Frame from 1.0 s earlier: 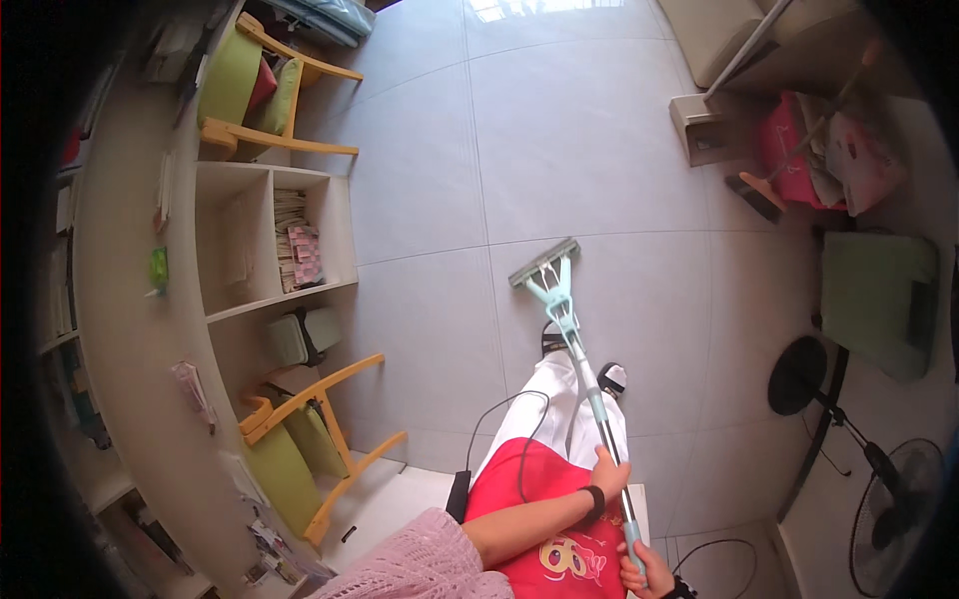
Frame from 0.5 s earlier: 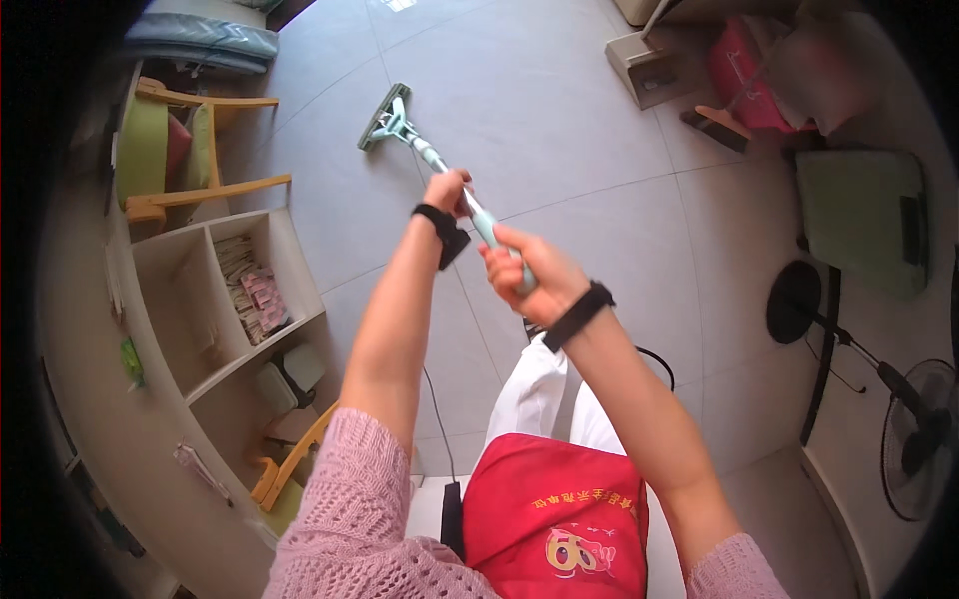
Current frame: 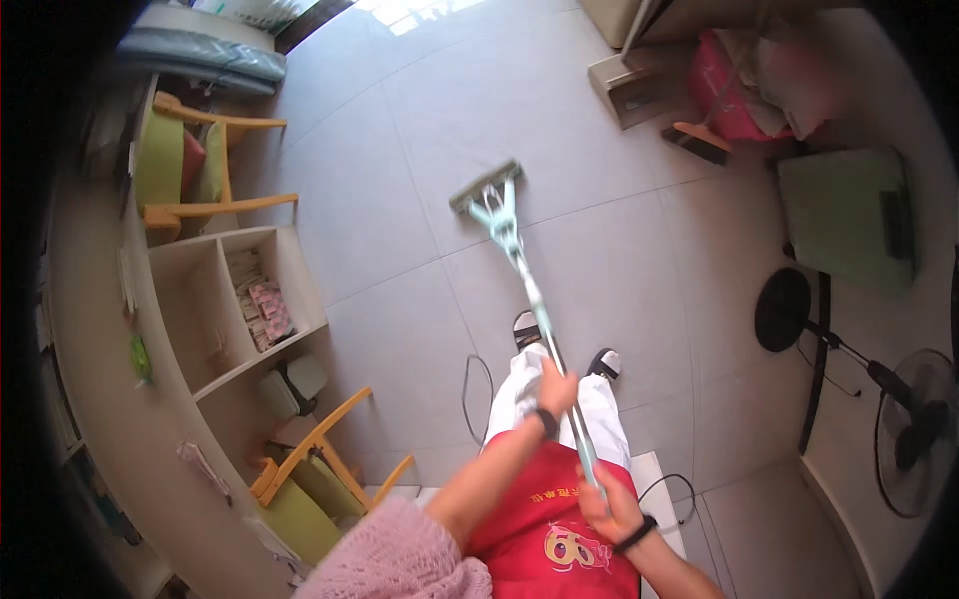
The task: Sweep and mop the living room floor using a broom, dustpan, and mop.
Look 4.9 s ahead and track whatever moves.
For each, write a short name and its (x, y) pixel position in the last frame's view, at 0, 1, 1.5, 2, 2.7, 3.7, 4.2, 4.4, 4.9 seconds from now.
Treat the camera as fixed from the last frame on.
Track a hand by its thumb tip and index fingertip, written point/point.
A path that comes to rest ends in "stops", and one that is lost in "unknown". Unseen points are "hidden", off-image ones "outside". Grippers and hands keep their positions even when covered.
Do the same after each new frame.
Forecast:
mint green sponge mop: (536, 304) (522, 191) (600, 383) (545, 200) (616, 352) (552, 164) (704, 293) (745, 327) (732, 394)
left hand: (569, 375)/(556, 363) (533, 233)/(523, 236) (626, 486)/(607, 479) (540, 240)/(536, 246) (618, 449)/(601, 440) (559, 198)/(545, 192) (719, 339)/(702, 326) (749, 377)/(735, 361) (751, 458)/(737, 449)
right hand: (599, 468)/(585, 475) (553, 318)/(538, 313) (643, 564)/(629, 567) (579, 326)/(567, 327) (629, 539)/(613, 533) (573, 273)/(554, 286) (757, 421)/(747, 432) (778, 449)/(767, 460) (777, 518)/(768, 531)

